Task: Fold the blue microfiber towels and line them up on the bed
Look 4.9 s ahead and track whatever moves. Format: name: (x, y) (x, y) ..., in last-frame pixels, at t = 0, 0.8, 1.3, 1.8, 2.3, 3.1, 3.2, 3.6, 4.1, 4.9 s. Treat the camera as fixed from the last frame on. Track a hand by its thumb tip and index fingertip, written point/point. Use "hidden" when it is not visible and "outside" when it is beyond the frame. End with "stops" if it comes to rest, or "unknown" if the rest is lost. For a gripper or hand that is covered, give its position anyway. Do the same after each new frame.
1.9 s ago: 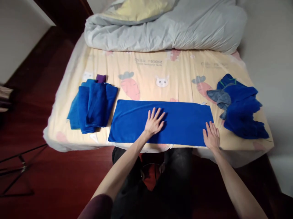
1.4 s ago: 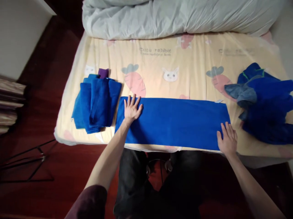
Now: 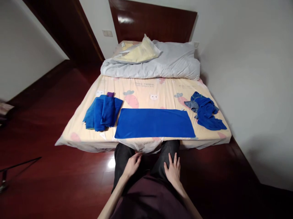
blue microfiber towel with white tag: (155, 123) (155, 123) (155, 123) (155, 123) (155, 123) (153, 121) (151, 121) (142, 125) (128, 114) (143, 111)
left hand: (142, 157)/(143, 154) (158, 139)/(159, 138) (156, 137)/(157, 134) (156, 138)/(157, 136) (156, 139)/(157, 139) (156, 139)/(156, 139) (153, 139)/(155, 140) (131, 140)/(134, 143) (89, 108)/(91, 110) (99, 83)/(101, 87)
right hand: (167, 162)/(170, 154) (167, 160)/(170, 152) (168, 160)/(171, 153) (161, 124)/(160, 122) (155, 110)/(155, 110) (156, 104)/(156, 103) (156, 103)/(156, 102) (152, 99)/(155, 99) (158, 94)/(161, 87) (180, 99)/(182, 95)

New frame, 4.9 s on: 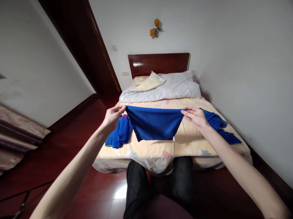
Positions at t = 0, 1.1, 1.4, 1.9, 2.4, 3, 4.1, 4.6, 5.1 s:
blue microfiber towel with white tag: (155, 123) (160, 123) (160, 110) (159, 135) (160, 140) (160, 142) (160, 143) (160, 137) (160, 136)
left hand: (128, 106)/(126, 109) (145, 108)/(141, 111) (140, 111)/(139, 112) (147, 148)/(145, 151) unknown
right hand: (181, 112)/(183, 110) (178, 108)/(181, 109) (180, 111)/(182, 111) (175, 148)/(178, 149) (178, 151)/(182, 153) (171, 137)/(174, 137) (170, 126)/(171, 126) (169, 122)/(170, 122) (159, 129)/(159, 125)

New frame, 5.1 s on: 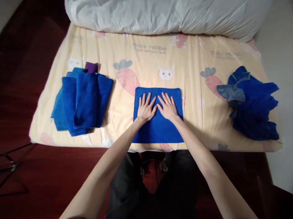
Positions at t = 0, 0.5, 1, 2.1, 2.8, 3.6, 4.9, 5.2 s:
blue microfiber towel with white tag: (158, 116) (158, 116) (158, 116) (158, 116) (159, 118) (158, 124) (158, 125) (160, 123)
left hand: (156, 105)/(155, 95) (155, 117)/(154, 106) (138, 143)/(135, 130) (136, 150)/(133, 138) (134, 145)/(133, 140) (129, 153)/(129, 149) (133, 151)/(135, 146) (133, 147)/(134, 143)
right hand: (159, 103)/(159, 94) (160, 114)/(161, 103) (178, 133)/(181, 123) (185, 140)/(184, 135) (185, 141)/(183, 140) (181, 156)/(181, 147) (181, 152)/(180, 148) (184, 148)/(183, 145)

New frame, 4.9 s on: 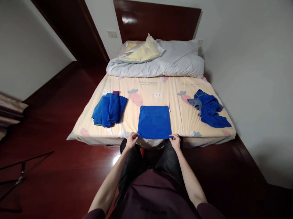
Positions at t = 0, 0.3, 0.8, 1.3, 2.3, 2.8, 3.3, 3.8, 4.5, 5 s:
left hand: (139, 136)/(140, 135) (140, 132)/(140, 131) (139, 128)/(139, 130) (137, 127)/(138, 131) (137, 128)/(138, 131) (138, 128)/(138, 131) (138, 127)/(138, 130) (136, 126)/(137, 124) (146, 134)/(148, 128) (143, 132)/(149, 127)
right hand: (170, 137)/(169, 136) (170, 132)/(170, 131) (170, 127)/(171, 129) (170, 126)/(171, 127) (170, 126)/(170, 128) (170, 126)/(170, 128) (170, 125)/(171, 128) (170, 127)/(168, 125) (163, 132)/(159, 128) (169, 131)/(163, 128)

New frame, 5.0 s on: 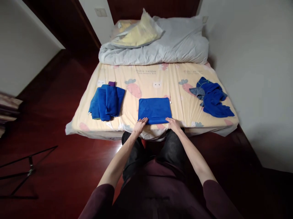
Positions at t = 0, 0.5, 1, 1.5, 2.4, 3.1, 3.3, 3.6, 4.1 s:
left hand: (143, 124)/(149, 119) (140, 126)/(145, 120) (140, 120)/(140, 120) (140, 122)/(138, 123) (138, 122)/(137, 123) (132, 124)/(134, 125) (131, 136)/(132, 136) (138, 142)/(140, 141) (146, 130)/(149, 122)
right hand: (170, 123)/(163, 120) (170, 123)/(167, 121) (170, 119)/(171, 119) (170, 119)/(172, 120) (172, 119)/(170, 118) (177, 119)/(174, 119) (177, 128)/(176, 125) (178, 131)/(179, 127) (171, 133)/(168, 126)

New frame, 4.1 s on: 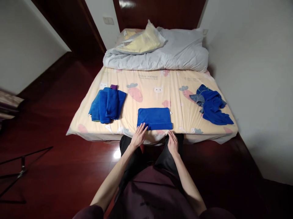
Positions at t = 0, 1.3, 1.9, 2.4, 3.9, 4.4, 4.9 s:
left hand: (145, 135)/(148, 127) (139, 129)/(143, 124) (138, 121)/(139, 121) (138, 122)/(139, 123) (138, 124)/(137, 125) (138, 124)/(136, 122) (139, 125)/(139, 122)
right hand: (171, 138)/(168, 131) (171, 127)/(167, 121) (171, 119)/(170, 120) stops

